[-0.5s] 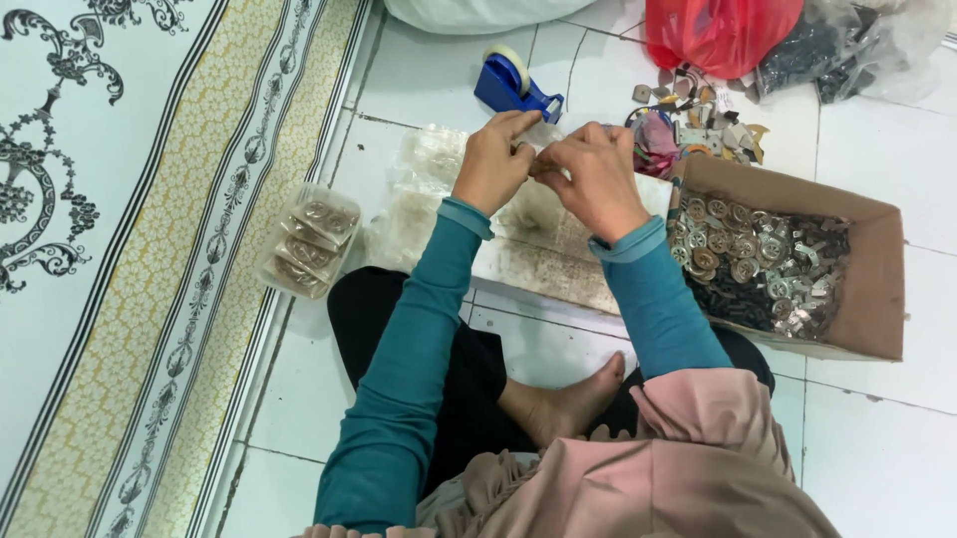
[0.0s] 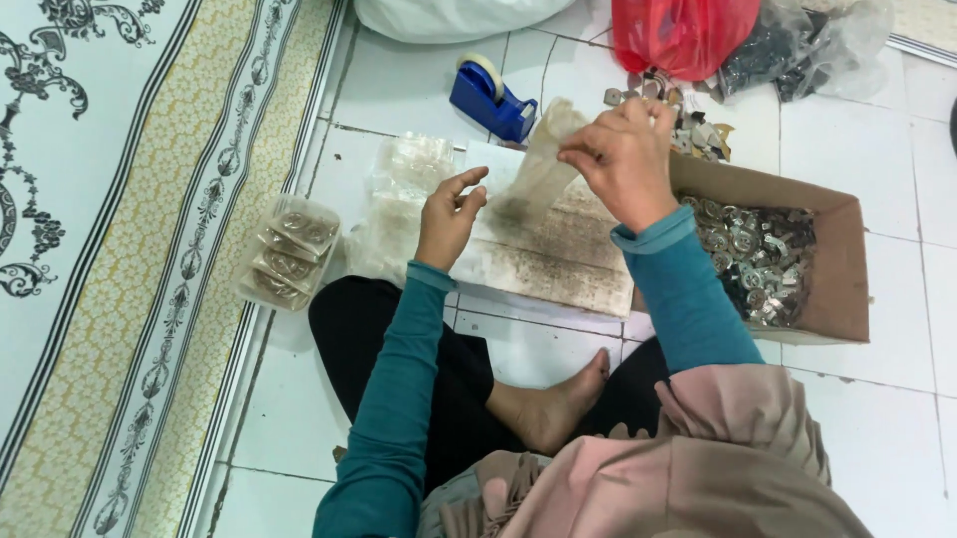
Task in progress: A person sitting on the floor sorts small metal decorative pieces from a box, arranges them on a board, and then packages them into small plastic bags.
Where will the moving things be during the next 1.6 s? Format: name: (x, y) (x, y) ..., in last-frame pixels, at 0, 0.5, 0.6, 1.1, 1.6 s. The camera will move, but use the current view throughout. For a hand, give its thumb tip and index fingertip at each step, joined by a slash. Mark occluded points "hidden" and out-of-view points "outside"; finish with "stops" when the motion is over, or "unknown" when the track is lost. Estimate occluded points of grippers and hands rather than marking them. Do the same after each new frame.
long translucent plastic bag: (538, 167) (556, 176) (554, 197) (580, 192) (532, 190)
left hand: (481, 190)/(483, 169) (491, 210)/(488, 192) (497, 223)/(492, 202) (549, 253)/(551, 230) (554, 268)/(556, 264)
right hand: (552, 156)/(565, 143) (567, 157)/(573, 138) (557, 178)/(558, 170) (605, 157)/(608, 146) (573, 241)/(583, 212)

